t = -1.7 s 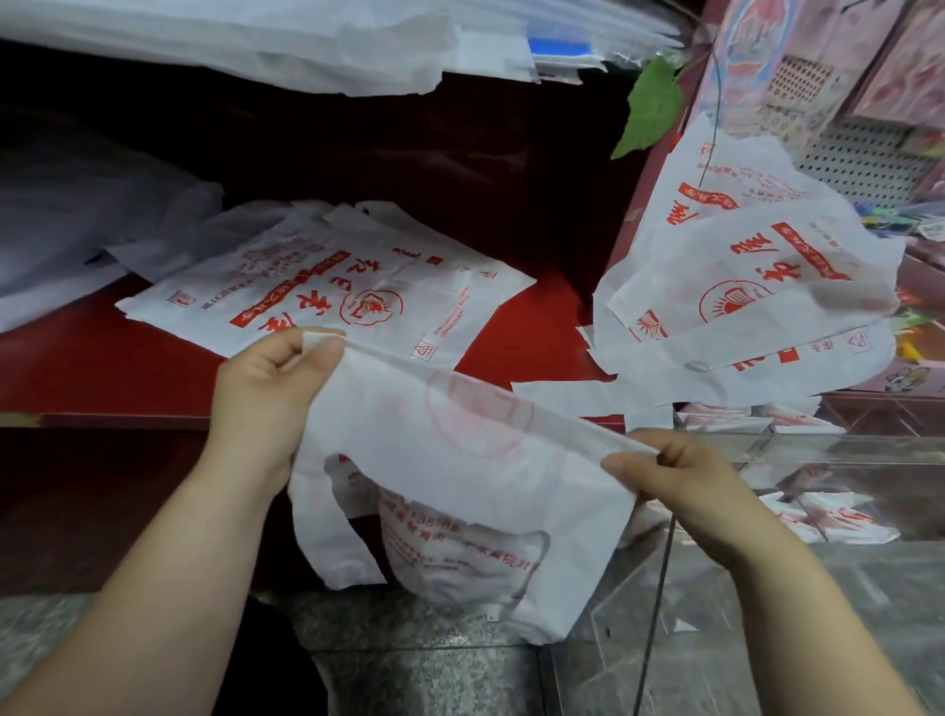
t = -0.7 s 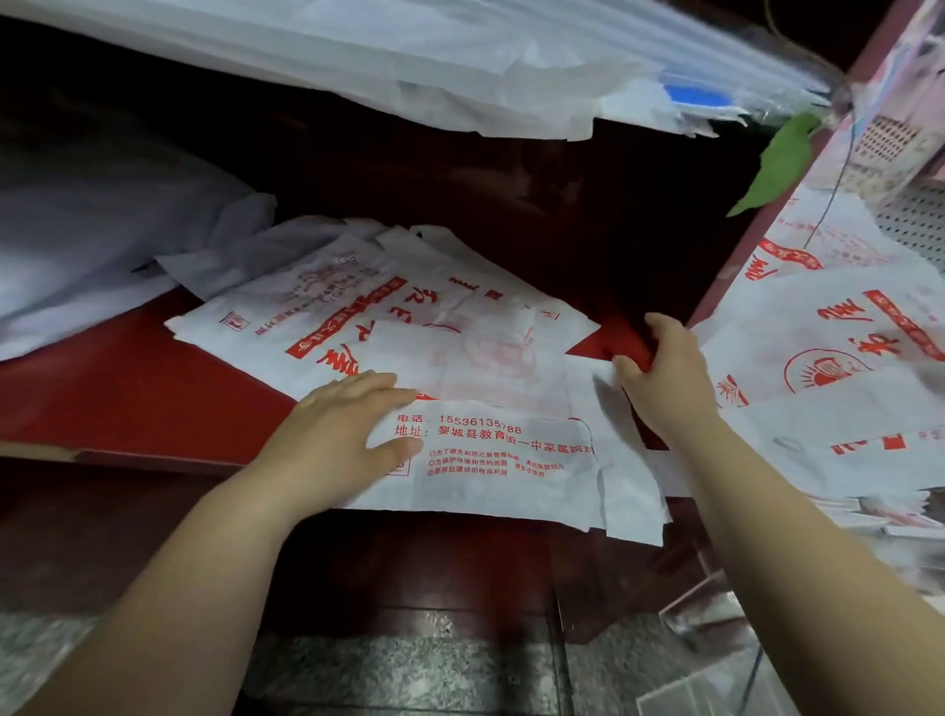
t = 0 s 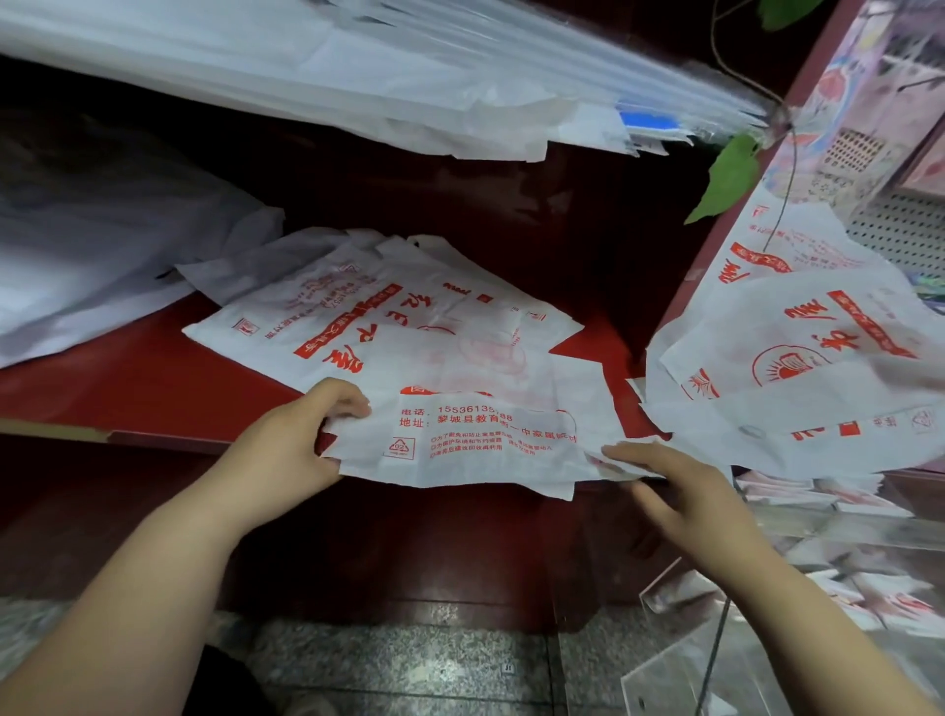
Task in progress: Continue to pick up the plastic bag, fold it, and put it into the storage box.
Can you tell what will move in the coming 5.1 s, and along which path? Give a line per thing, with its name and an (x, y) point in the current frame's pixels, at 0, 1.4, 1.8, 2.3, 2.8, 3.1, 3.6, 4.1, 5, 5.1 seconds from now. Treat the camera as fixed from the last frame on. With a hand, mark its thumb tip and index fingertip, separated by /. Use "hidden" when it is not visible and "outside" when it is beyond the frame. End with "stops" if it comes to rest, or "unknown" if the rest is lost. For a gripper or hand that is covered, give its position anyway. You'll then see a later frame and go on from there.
white plastic bag with red print: (475, 421) (459, 415) (455, 417) (455, 425) (443, 423) (448, 426) (426, 411) (422, 391) (511, 412) (507, 400)
left hand: (353, 456)/(379, 412) (325, 345)/(314, 335) (341, 358)/(294, 304) (409, 397)/(401, 349) (408, 399)/(402, 351) (421, 407)/(405, 349) (324, 444)/(348, 384) (364, 416)/(375, 433) (469, 459)/(476, 453) (483, 435)/(458, 448)
right hand: (617, 479)/(592, 448) (585, 384)/(593, 412) (571, 389)/(587, 423) (572, 411)/(594, 433) (435, 411)/(460, 371) (506, 439)/(528, 393) (571, 422)/(546, 417) (456, 448)/(441, 362) (545, 431)/(553, 476) (551, 408)/(557, 450)

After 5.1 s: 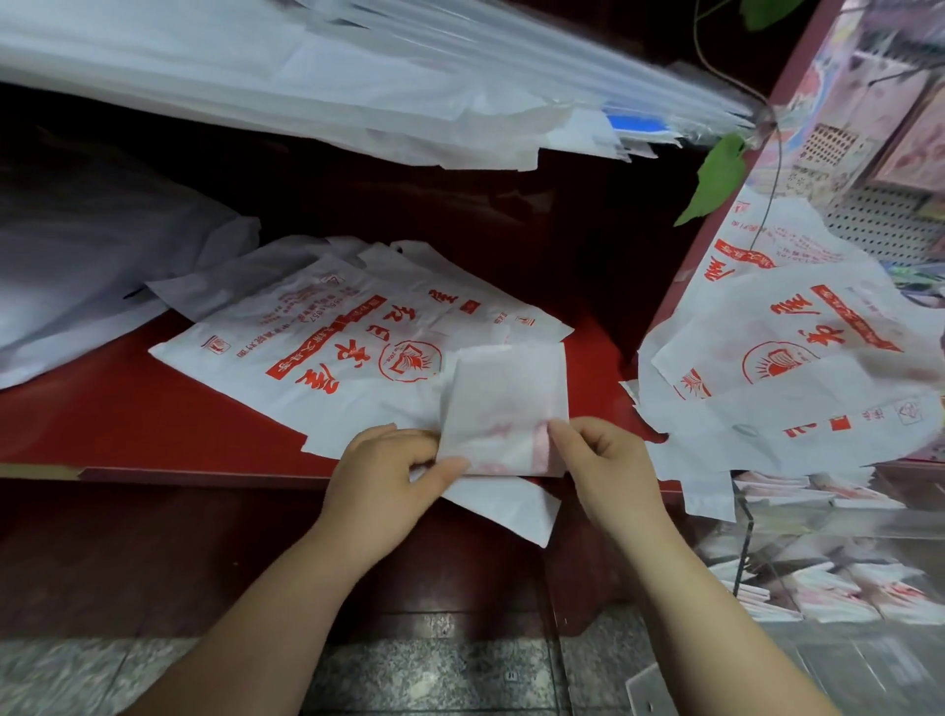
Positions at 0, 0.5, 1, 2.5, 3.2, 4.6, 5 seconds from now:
white plastic bag with red print: (503, 412) (486, 415) (502, 412) (504, 433) (492, 428) (516, 416) (655, 459)
left hand: (481, 452)/(455, 463) (460, 406)/(420, 365) (485, 443)/(474, 409) (476, 423)/(450, 447) (446, 408)/(458, 370) (473, 400)/(466, 386) (601, 420)/(604, 433)
right hand: (549, 418)/(557, 461) (550, 394)/(542, 408) (561, 407)/(561, 391) (536, 474)/(524, 436) (546, 406)/(548, 387) (522, 451)/(515, 401) (651, 465)/(663, 462)

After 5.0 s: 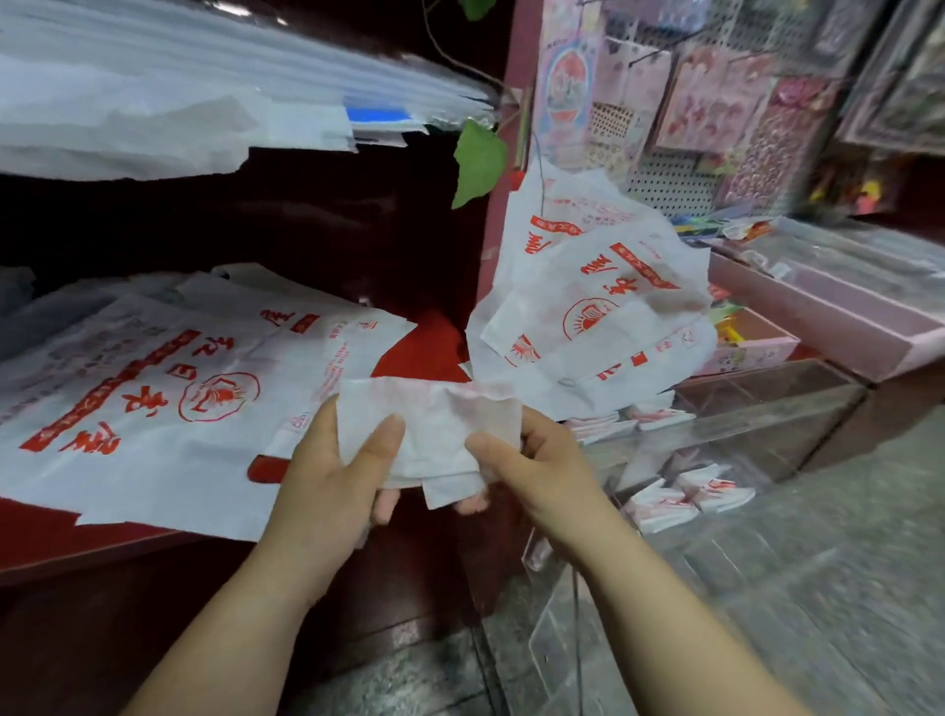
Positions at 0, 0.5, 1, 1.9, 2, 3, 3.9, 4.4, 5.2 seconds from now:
white plastic bag with red print: (430, 433) (643, 407) (739, 362) (738, 419) (728, 431) (709, 411) stops
white plastic bag with red print: (162, 387) (162, 387) (162, 387) (162, 387) (162, 387) (162, 387) (242, 402) (260, 424) (284, 439)
left hand: (392, 406)/(394, 418) (629, 398)/(638, 398) (714, 339)/(712, 360) (746, 406)/(732, 410) (747, 406)/(731, 405) (292, 498)/(215, 433) (203, 508)/(200, 486) (193, 535)/(197, 526) (307, 513)/(294, 505)
right hand: (455, 437)/(457, 432) (708, 411)/(705, 439) (698, 487)/(691, 455) (705, 480)/(693, 463) (709, 479)/(697, 461) (480, 470)/(460, 465) (287, 436)/(290, 455) (395, 361)/(379, 353) (331, 427)/(350, 446)

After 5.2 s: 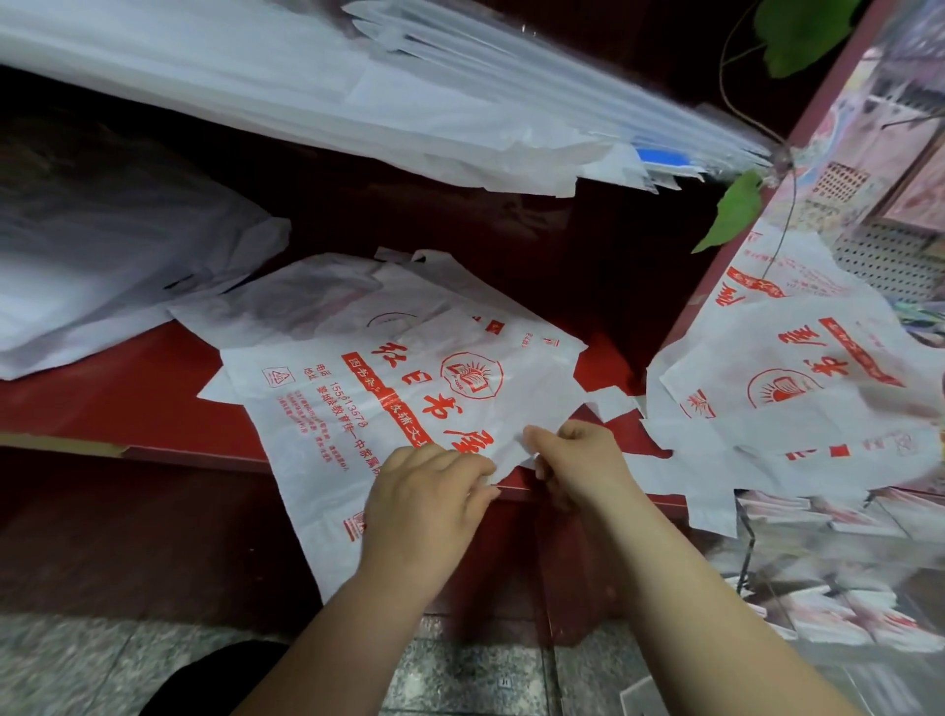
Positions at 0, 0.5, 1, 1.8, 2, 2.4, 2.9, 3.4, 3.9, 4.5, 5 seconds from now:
white plastic bag with red print: (413, 413) (511, 437) (532, 530) (553, 560) (553, 557) (556, 538) (624, 513) (699, 581) (680, 566) (662, 609) (562, 583)
left hand: (506, 500)/(491, 489) (422, 416)/(422, 415) (475, 393)/(450, 363) (475, 455)/(452, 429) (472, 448)/(440, 454) (468, 413)/(465, 428) (478, 386)/(540, 398) (512, 249)/(621, 254) (566, 287)/(623, 258) (804, 438)/(813, 465) (488, 303)/(520, 305)
right hand: (525, 428)/(550, 453) (655, 403)/(653, 412) (684, 513)/(673, 519) (697, 517)/(682, 522) (697, 517)/(681, 521) (701, 511)/(692, 519) (903, 594)/(812, 515) outside outside (735, 527)/(728, 529) (823, 539)/(890, 613)

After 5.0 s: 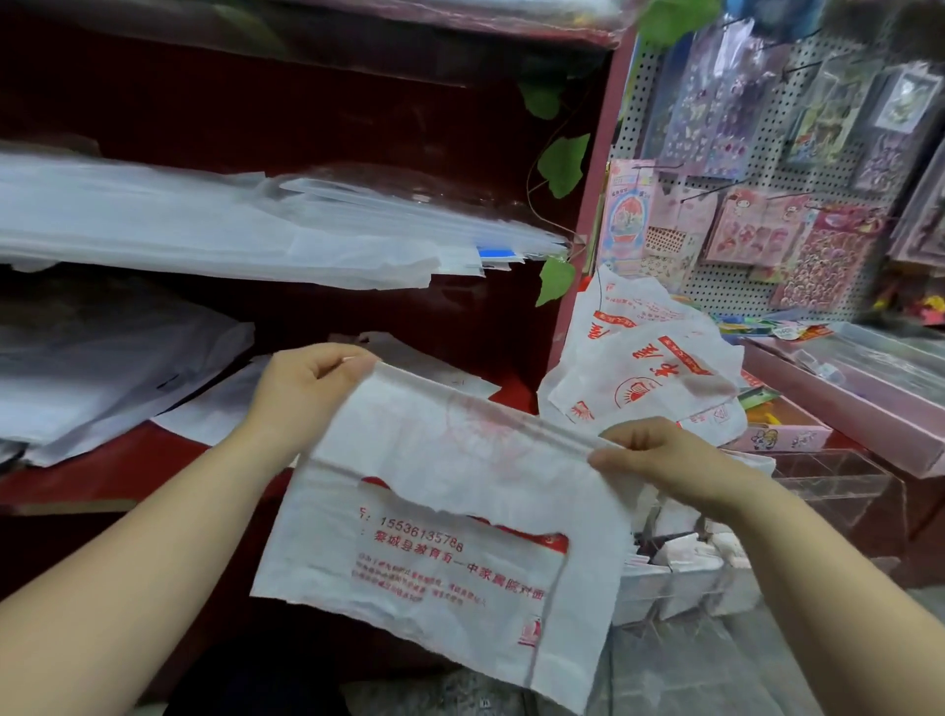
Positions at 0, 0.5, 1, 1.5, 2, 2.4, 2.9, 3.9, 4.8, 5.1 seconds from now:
white plastic bag with red print: (450, 524) (425, 475) (413, 469) (405, 459) (401, 446) (402, 448) (394, 456) (391, 455) (383, 447) (398, 444)
left hand: (369, 353)/(386, 351) (335, 391)/(343, 391) (351, 406)/(343, 383) (280, 555)/(330, 483) (300, 470)/(316, 477) (303, 436)/(289, 467) (308, 441)/(278, 416) (354, 444)/(351, 411) (296, 469)/(313, 470) (346, 464)/(342, 480)
right hand: (581, 456)/(604, 483) (517, 395)/(509, 404) (489, 396)/(487, 390) (469, 529)/(471, 454) (500, 471)/(491, 476) (501, 430)/(508, 445) (485, 420)/(493, 427) (423, 444)/(421, 418) (470, 442)/(465, 448) (448, 465)/(425, 426)

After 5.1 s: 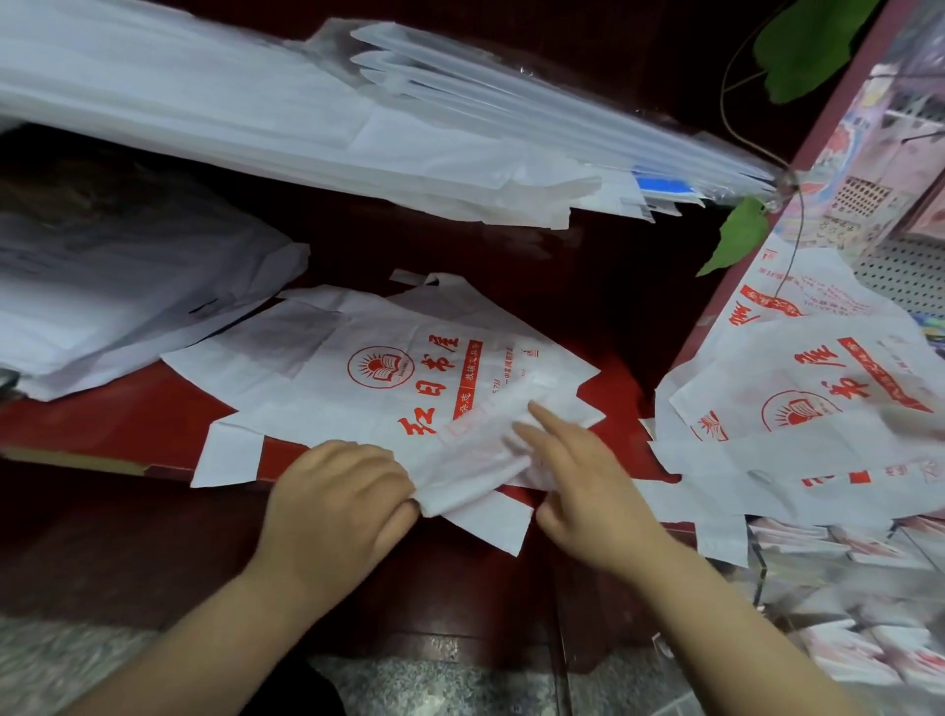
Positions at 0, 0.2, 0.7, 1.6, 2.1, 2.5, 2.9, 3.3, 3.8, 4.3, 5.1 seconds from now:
white plastic bag with red print: (480, 450) (528, 470) (565, 502) (542, 436) (551, 433) (555, 435) (556, 434) (556, 429) (568, 478) (571, 464) (551, 472)
left hand: (410, 477)/(400, 490) (501, 523)/(471, 542) (521, 547)/(536, 474) (532, 451)/(500, 378) (550, 459)/(538, 440) (571, 486)/(558, 433) (563, 477)/(559, 423) (568, 471)/(562, 414) (550, 507)/(544, 507) (529, 437)/(515, 426) (526, 438)/(535, 400)
right hand: (542, 487)/(516, 425) (529, 531)/(520, 489) (597, 515)/(587, 524) (583, 415)/(598, 443) (593, 415)/(595, 437) (605, 420)/(618, 408) (569, 484)/(558, 467) (600, 471)/(588, 474) (607, 521)/(581, 504) (612, 469)/(615, 479) (556, 495)/(559, 440)

